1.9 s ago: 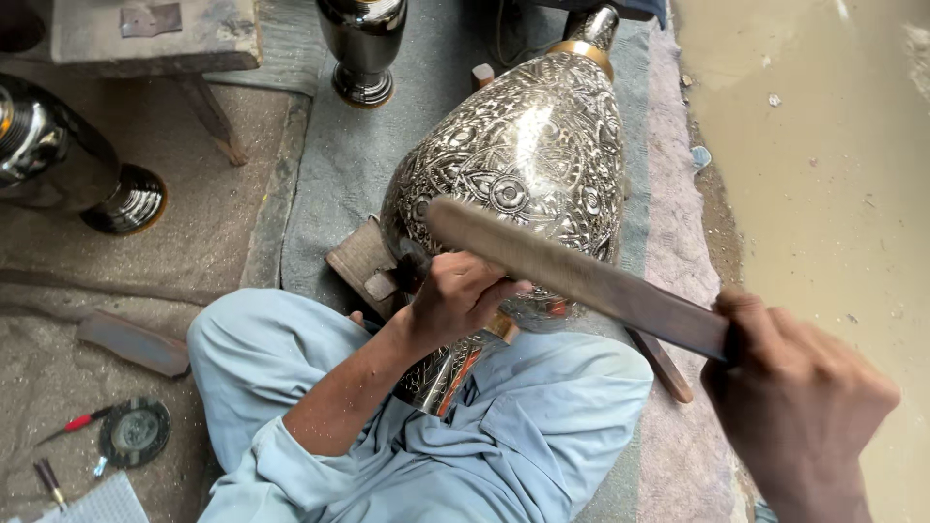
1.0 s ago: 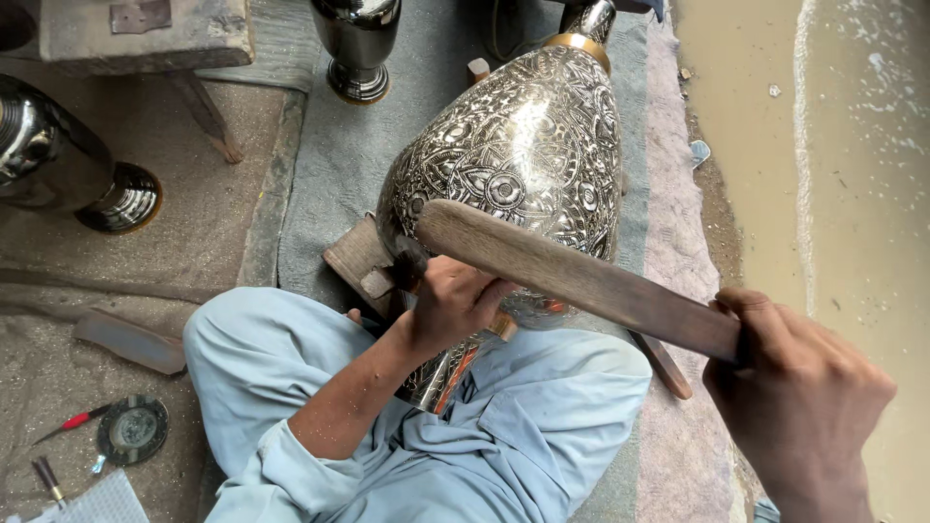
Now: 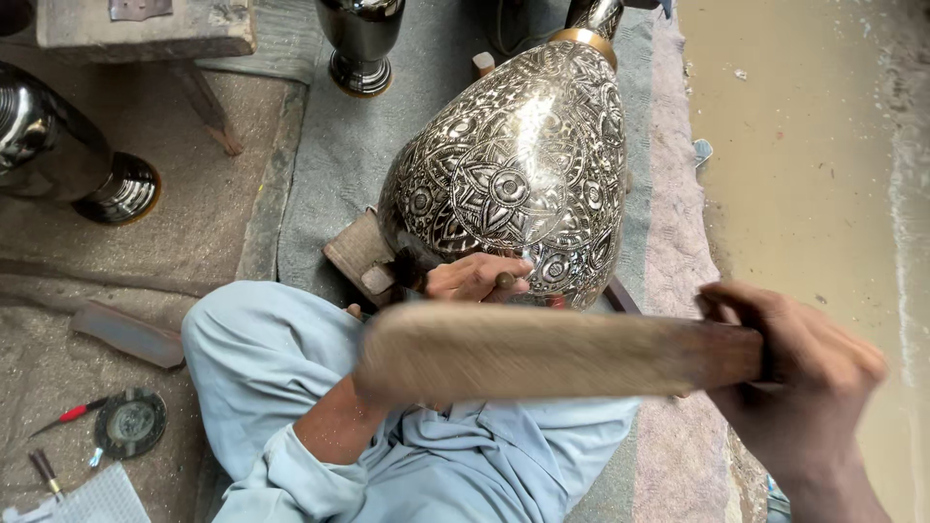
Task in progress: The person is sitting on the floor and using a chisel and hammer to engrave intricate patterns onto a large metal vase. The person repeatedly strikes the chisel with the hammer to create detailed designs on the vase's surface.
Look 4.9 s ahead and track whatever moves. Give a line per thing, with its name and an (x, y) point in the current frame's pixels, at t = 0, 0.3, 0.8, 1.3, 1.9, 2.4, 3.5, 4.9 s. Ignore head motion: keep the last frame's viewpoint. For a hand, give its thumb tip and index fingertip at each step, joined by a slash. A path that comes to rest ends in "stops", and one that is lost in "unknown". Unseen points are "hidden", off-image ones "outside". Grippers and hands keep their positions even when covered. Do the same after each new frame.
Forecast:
flat wooden mallet stick: (567, 353) (562, 372) (640, 301) (607, 333) (676, 361) (679, 313) (708, 223) (648, 264)
small engraving chisel: (501, 288) (507, 292) (358, 210) (394, 211) (443, 221) (489, 229) (498, 234) (505, 250)
left hand: (519, 295)/(518, 266) (512, 302)/(530, 275) (391, 221)/(382, 207) (410, 215)/(401, 197) (462, 234)/(453, 209) (499, 251)/(498, 229) (505, 254)/(503, 226) (514, 266)/(512, 247)
right hand: (698, 324)/(704, 290) (675, 346)/(689, 303) (652, 336)/(660, 312) (563, 380)/(575, 385) (603, 384)/(609, 396) (633, 351)/(639, 361) (725, 269)/(732, 230) (740, 314)/(737, 272)

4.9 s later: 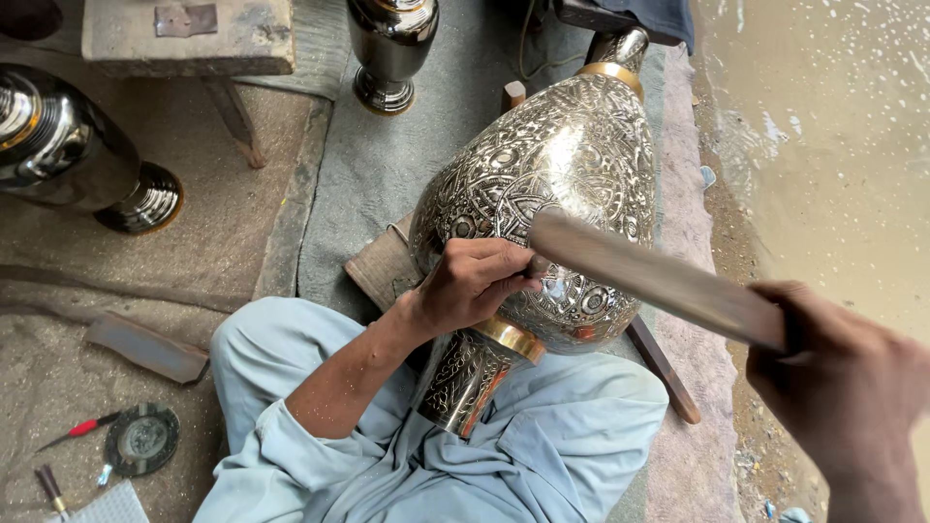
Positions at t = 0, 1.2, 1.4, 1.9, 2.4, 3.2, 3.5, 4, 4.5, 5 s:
flat wooden mallet stick: (668, 285) (647, 295) (658, 299) (805, 266) (826, 327) (730, 242) (720, 217) (697, 241) (684, 414) (789, 435)
small engraving chisel: (533, 267) hidden hidden (551, 262) (550, 275) (403, 179) (408, 171) (417, 157) (430, 204) (536, 239)
large engraved silver vase: (536, 211) (536, 211) (536, 211) (536, 211) (536, 211) (531, 219) (531, 209) (537, 215) (561, 204) (561, 204)
left hand: (541, 284)/(540, 265) (541, 288)/(544, 269) (539, 289)/(538, 271) (548, 283)/(552, 250) (541, 292)/(552, 266) (424, 160)/(428, 182) (447, 157)/(454, 193) (437, 145)/(434, 172) (440, 206)/(440, 198) (555, 263)/(547, 242)
right hand: (759, 336)/(757, 296) (746, 339)/(731, 297) (746, 347)/(729, 293) (727, 305)/(730, 284) (701, 325)/(709, 304) (664, 258)/(659, 268) (649, 236)/(641, 249) (608, 243)/(608, 249) (621, 391)/(620, 394) (655, 403)/(661, 409)

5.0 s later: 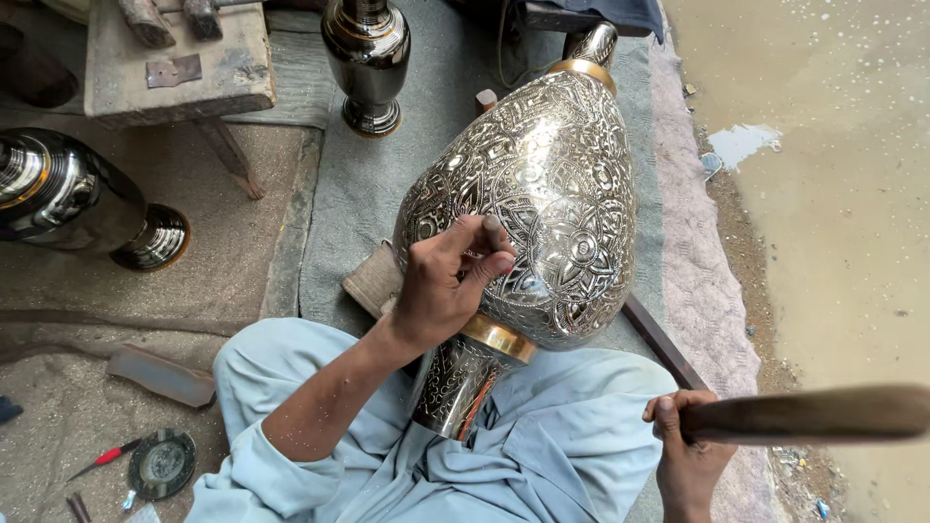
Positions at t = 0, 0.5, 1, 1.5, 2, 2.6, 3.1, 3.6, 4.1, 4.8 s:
flat wooden mallet stick: (806, 417) (628, 347) (870, 316) (683, 258) (631, 273) (644, 251) (615, 267) (630, 263) (650, 264) (822, 334)
small engraving chisel: (491, 237) (541, 272) (586, 265) (582, 266) (569, 272) (574, 270) (559, 276) (561, 277) (556, 271) (563, 283)
left hand: (512, 257)/(502, 238) (561, 281)/(554, 263) (584, 290)/(593, 257) (582, 289)/(584, 260) (578, 285)/(580, 260) (577, 284)/(577, 259) (570, 287)/(567, 264) (570, 291)/(562, 273) (566, 288)/(563, 267) (561, 301)/(570, 273)
right hand: (660, 397)/(668, 403) (604, 389)/(614, 400) (741, 340)/(757, 347) (735, 328)/(740, 294) (733, 352)/(724, 319) (738, 322)/(734, 290) (734, 333)/(721, 300) (744, 342)/(736, 306) (723, 351)/(729, 311) (707, 339)/(715, 332)

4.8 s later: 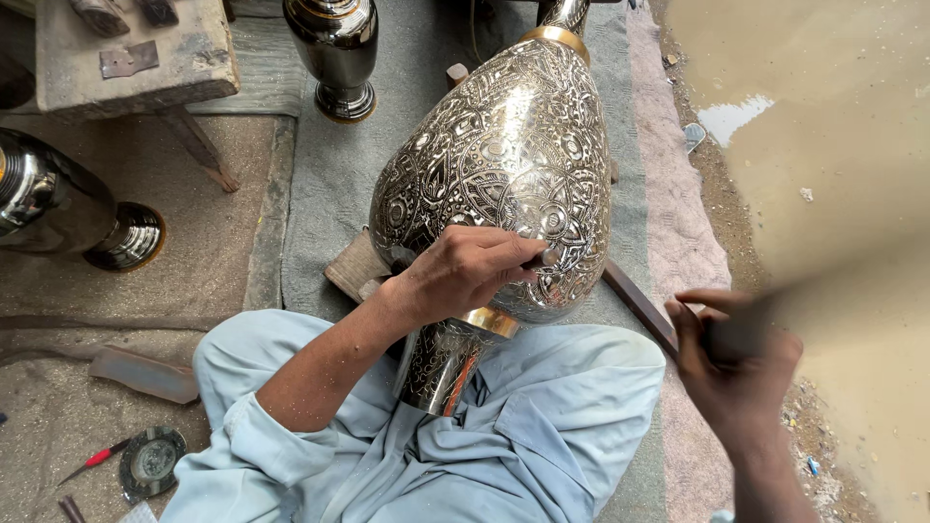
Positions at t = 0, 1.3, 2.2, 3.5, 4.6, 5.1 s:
flat wooden mallet stick: (799, 298) (567, 267) (673, 299) (594, 284) (743, 329) (808, 398)
small engraving chisel: (536, 260) (520, 271) (521, 269) hidden (508, 273) (505, 275)
left hand: (535, 279)/(542, 249) (533, 281)/(534, 254) (524, 282)/(522, 263) (513, 286)/(517, 263) (506, 286)/(507, 264) (502, 284)/(506, 266)
right hand: (686, 309)/(694, 303) (687, 334)/(681, 313) (664, 328)/(663, 297) (669, 340)/(670, 295) (666, 305)/(671, 293) (666, 315)/(679, 305)

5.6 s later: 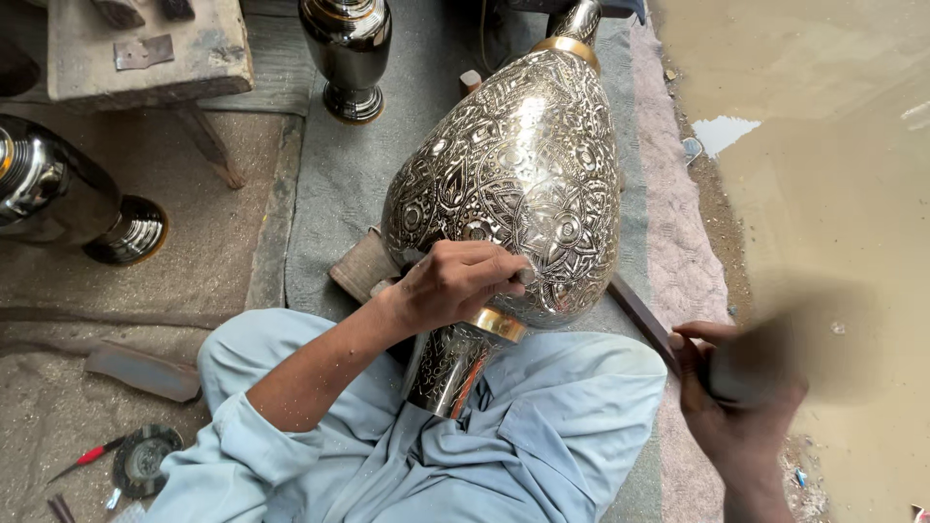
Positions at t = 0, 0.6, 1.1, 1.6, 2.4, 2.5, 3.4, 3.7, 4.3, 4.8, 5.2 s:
flat wooden mallet stick: (785, 349) (775, 320) (696, 296) (600, 292) (757, 310) (701, 338) (635, 288) (663, 291) (704, 276) (754, 290) (782, 332)
small engraving chisel: (520, 275) (533, 249) (535, 258) (532, 263) (534, 264) (539, 262) (532, 270) (530, 265) (555, 231) (561, 250) (565, 262)
left hand: (519, 285)/(521, 263) (528, 269)/(541, 242) (524, 271)/(545, 250) (520, 280)/(542, 263) (520, 279)/(545, 255) (524, 280)/(549, 260) (521, 282)/(548, 263) (521, 283)/(546, 262) (553, 253)/(565, 237) (542, 266)/(573, 250) (545, 278)/(579, 263)
right hand: (678, 335)/(687, 328) (658, 347)/(671, 370) (640, 329)/(648, 323) (646, 359)/(650, 337) (669, 320)/(675, 321) (661, 326)/(676, 320) (662, 351)/(678, 307) (660, 341)/(666, 322) (654, 332)/(665, 327) (642, 341)/(651, 337) (659, 320)/(669, 321)

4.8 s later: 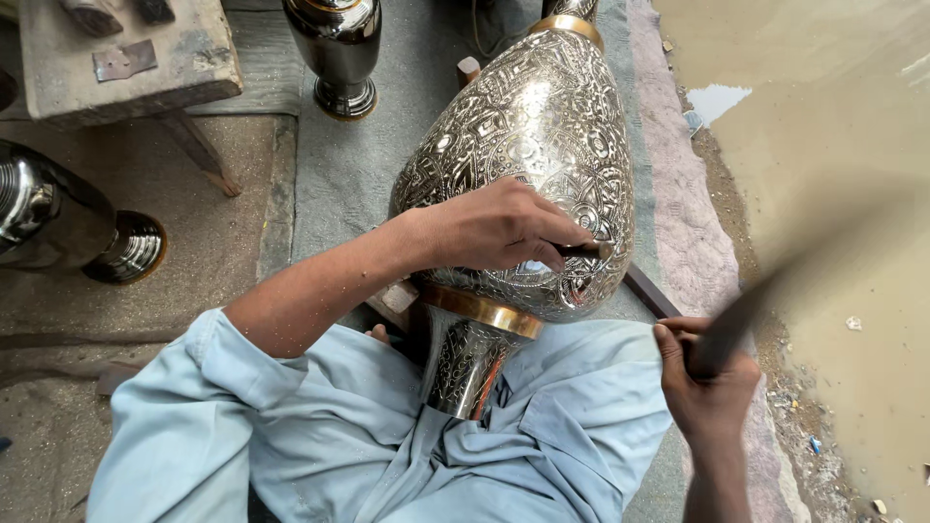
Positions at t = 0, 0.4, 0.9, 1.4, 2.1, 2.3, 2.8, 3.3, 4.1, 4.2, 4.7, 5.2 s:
flat wooden mallet stick: (777, 276) (814, 320) (816, 353) (646, 262) (683, 310) (709, 320) (637, 252) (668, 249) (776, 276) (657, 277) (819, 348) (671, 249)
small engraving chisel: (580, 250) (585, 262) (581, 252) (582, 260) (576, 254) (576, 262) (586, 228) (599, 245) (595, 254) (597, 255) (595, 250) (597, 258)
left hand: (561, 268)/(593, 249) (565, 279)/(600, 262) (562, 270)/(593, 253) (557, 275)/(597, 259) (558, 272)/(591, 256) (557, 279)/(597, 263) (568, 253)/(594, 233) (574, 263)/(607, 249) (572, 273)/(614, 255) (571, 274)/(608, 258) (574, 270)/(610, 253) (568, 275)/(598, 261)
right hand: (662, 334)/(671, 329) (682, 314)/(692, 313) (680, 334)/(690, 325) (670, 336)/(679, 320) (659, 330)/(666, 319) (668, 327)/(677, 314) (661, 326)/(669, 317) (690, 318)/(705, 300) (683, 318)/(691, 311) (668, 345)/(681, 325) (681, 338)/(687, 329) (668, 327)/(687, 314)

